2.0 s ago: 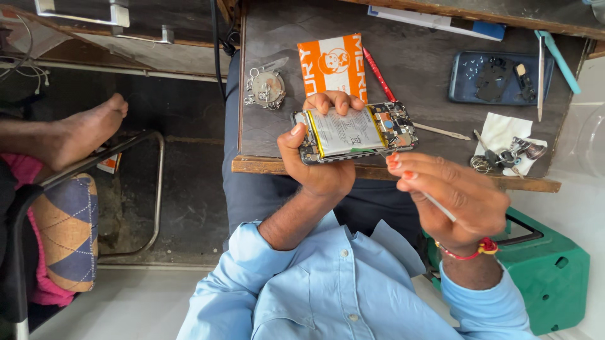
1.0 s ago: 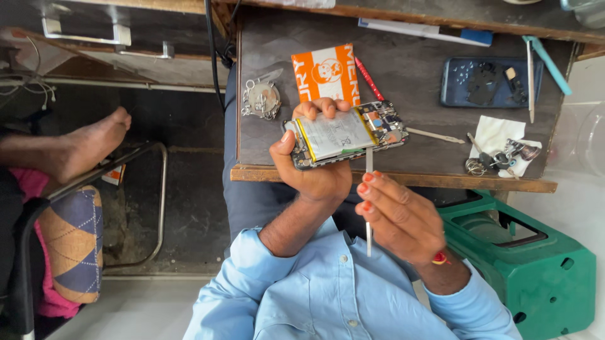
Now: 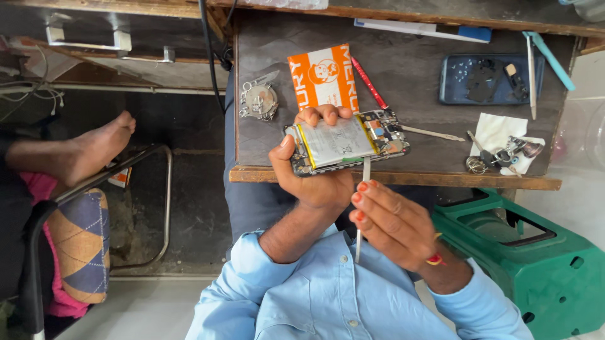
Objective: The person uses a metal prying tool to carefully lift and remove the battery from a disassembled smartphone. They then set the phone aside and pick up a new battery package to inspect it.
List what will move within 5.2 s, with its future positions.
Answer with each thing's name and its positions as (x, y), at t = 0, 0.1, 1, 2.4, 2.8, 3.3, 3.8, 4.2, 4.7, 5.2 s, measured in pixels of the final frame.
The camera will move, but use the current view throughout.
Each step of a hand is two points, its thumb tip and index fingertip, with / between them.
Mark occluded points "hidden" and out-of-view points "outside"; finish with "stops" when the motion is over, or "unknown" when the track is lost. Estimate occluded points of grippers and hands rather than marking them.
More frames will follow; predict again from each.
disassembled smartphone: (346, 142) (343, 141) (338, 134) (339, 90) (333, 96) (334, 98) (339, 107) stops
silver phone battery with green pull tab: (337, 142) (335, 141) (324, 134) (349, 109) (342, 115) (343, 116) (343, 126) stops
flat metal prying tool: (362, 209) (355, 199) (387, 169) (392, 157) stops
left hand: (286, 142)/(313, 126) (286, 141)/(311, 126) (272, 135)/(306, 116) (270, 69)/(356, 42) (268, 70)/(343, 51) (273, 75)/(346, 52) (274, 69)/(354, 67) (284, 64)/(361, 70) (283, 64)/(358, 74) (289, 66)/(357, 73)
right hand: (355, 213)/(363, 212) (345, 212)/(352, 210) (402, 169)/(383, 156) (391, 74)/(393, 49) (360, 100)/(365, 98) (365, 101)/(377, 111) (361, 116)/(381, 121) (360, 122)/(381, 130) (356, 119)/(374, 129) (358, 118)/(378, 131)

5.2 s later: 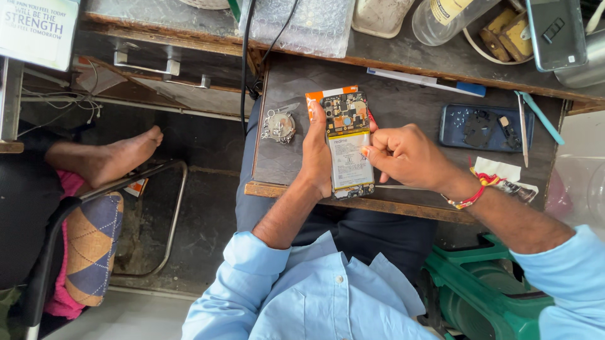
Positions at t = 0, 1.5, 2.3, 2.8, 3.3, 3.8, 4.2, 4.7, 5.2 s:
disassembled smartphone: (348, 144) (341, 139) (341, 140) (345, 142) (355, 144) (360, 143) (369, 137) (381, 125) (383, 121)
silver phone battery with green pull tab: (350, 161) (347, 154) (349, 154) (350, 157) (357, 158) (362, 157) (369, 155) (373, 138) (376, 128)
left hand: (309, 104)/(366, 115) (288, 110)/(354, 105) (298, 118)/(343, 109) (303, 107)/(355, 113) (321, 93)/(373, 117) (331, 92)/(377, 118) (327, 88)/(397, 99) (370, 134)/(353, 112) (385, 147)/(368, 152)
right hand: (364, 153)/(382, 166) (360, 142)/(383, 150) (363, 122)/(375, 145) (361, 135)/(377, 152) (372, 147)/(381, 169) (375, 147)/(390, 169) (416, 130)/(381, 116) (413, 124)/(364, 112) (413, 130)/(363, 117)

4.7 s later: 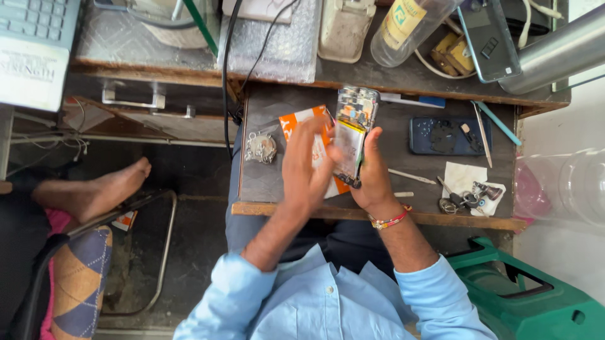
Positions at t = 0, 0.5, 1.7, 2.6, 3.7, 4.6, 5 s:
disassembled smartphone: (354, 135) (355, 131) (338, 143) (342, 143) stops
left hand: (338, 143)/(323, 124) (358, 155)/(343, 161) (351, 168)/(333, 188) (355, 169)/(335, 186) (353, 168)/(334, 186) (351, 169)/(329, 183) (350, 169)/(328, 184)
right hand: (382, 131)/(338, 125) (382, 137)/(337, 130) (362, 136)/(330, 154) (366, 134)/(333, 145) (370, 130)/(336, 144) (371, 128)/(336, 137) (372, 129)/(335, 137)

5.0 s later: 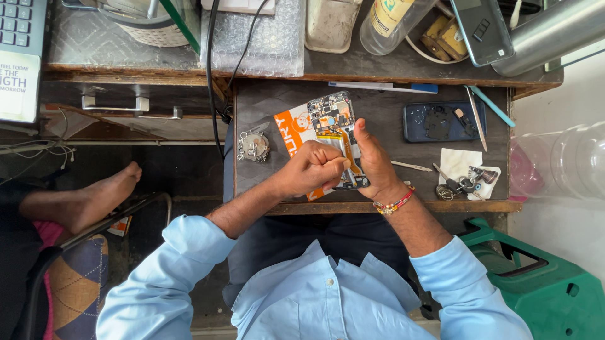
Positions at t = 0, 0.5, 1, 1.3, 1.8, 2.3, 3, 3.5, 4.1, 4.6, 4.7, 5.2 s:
disassembled smartphone: (337, 139) (338, 138) (340, 138) (340, 138) (344, 140) (347, 141) (364, 135) (371, 132) (386, 142) (388, 144) (390, 143) (395, 144)
silver phone battery with green pull tab: (333, 147) (332, 147) (334, 148) (335, 149) (339, 153) (338, 155) (332, 155) (340, 149) (355, 155) (340, 161) (343, 162) (351, 166)
left hand: (346, 164)/(325, 181) (345, 164)/(324, 181) (344, 165)/(322, 182) (345, 166)/(321, 182) (346, 169)/(319, 183) (343, 173)/(314, 184) (319, 164)/(295, 182) (354, 187)/(329, 151) (362, 186)/(341, 162) (352, 172)/(333, 157) (355, 175)/(335, 160) (376, 191)/(350, 174)
right hand: (365, 121)/(328, 132) (366, 121)/(329, 130) (368, 119)/(331, 127) (369, 120)/(331, 127) (374, 119)/(331, 126) (376, 120)/(335, 125) (398, 122)/(355, 114) (406, 125)/(364, 109) (425, 152)/(364, 127) (423, 172)/(361, 138) (424, 174)/(365, 136) (430, 176)/(368, 131)

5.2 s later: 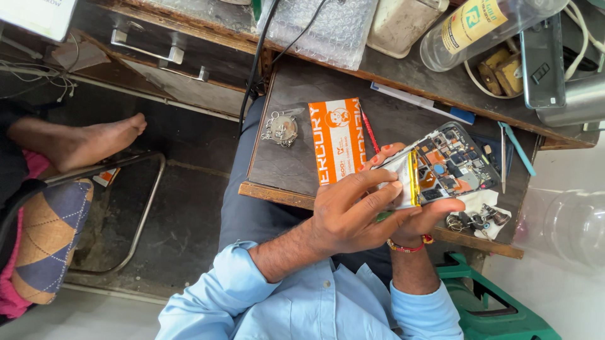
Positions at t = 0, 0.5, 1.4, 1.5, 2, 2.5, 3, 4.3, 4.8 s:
disassembled smartphone: (437, 170) (433, 182) (419, 163) (418, 162) (416, 159) (415, 157) (416, 157) (408, 154) (411, 160)
silver phone battery with green pull tab: (397, 182) (392, 193) (373, 173) (372, 171) (366, 164) (366, 162) (383, 154) (372, 154) (377, 162)
left hand: (414, 214)/(396, 191) (399, 220)/(393, 158) (375, 197)/(373, 151) (370, 190)/(373, 149) (366, 175)/(367, 147) (361, 169)/(363, 148) (372, 152)/(383, 141) (374, 171)/(362, 163) (368, 177)/(371, 160)
right hand: (466, 212)/(410, 148) (456, 224)/(406, 157) (450, 192)/(420, 159) (450, 190)/(407, 159) (449, 179)/(401, 155) (448, 175)/(404, 154) (432, 156)/(409, 147) (440, 166)/(412, 134) (445, 166)/(394, 144)

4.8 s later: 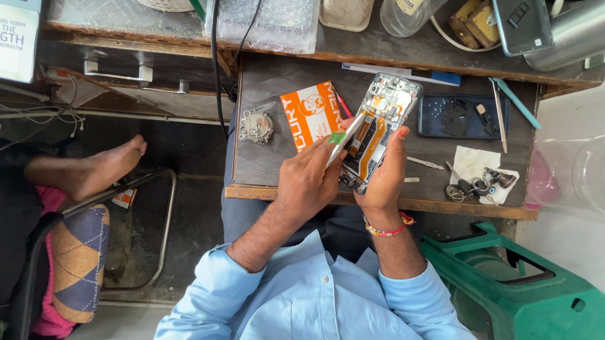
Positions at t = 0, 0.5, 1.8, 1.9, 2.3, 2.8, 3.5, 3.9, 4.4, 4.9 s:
disassembled smartphone: (377, 132) (375, 134) (378, 153) (378, 153) (374, 164) (366, 165) (359, 149) (346, 131) (320, 130) (313, 127)
silver phone battery with green pull tab: (345, 141) (342, 140) (225, 114) (225, 117) (120, 80) (96, 5) (102, 25) stops
orange and white Mercury battery package: (315, 121) (315, 121) (315, 121) (315, 121) (315, 121) (315, 121) (315, 121) (309, 136) (307, 128) (313, 132)
left hand: (339, 156)/(338, 139) (325, 151)/(331, 128) (229, 136)/(222, 110) (229, 142)/(223, 116) (136, 99)/(128, 79) (113, 16)/(68, 3) (280, 161)/(278, 148) (303, 178)/(302, 159) (311, 179)/(304, 160) (304, 180)/(302, 162)
right hand: (411, 132)/(359, 119) (408, 130)/(363, 115) (417, 132)/(360, 130) (416, 133)/(361, 130) (409, 141)/(357, 138) (402, 142)/(347, 149) (395, 127)/(342, 133) (370, 113)/(343, 124) (328, 113)/(324, 115) (335, 121)/(334, 110)

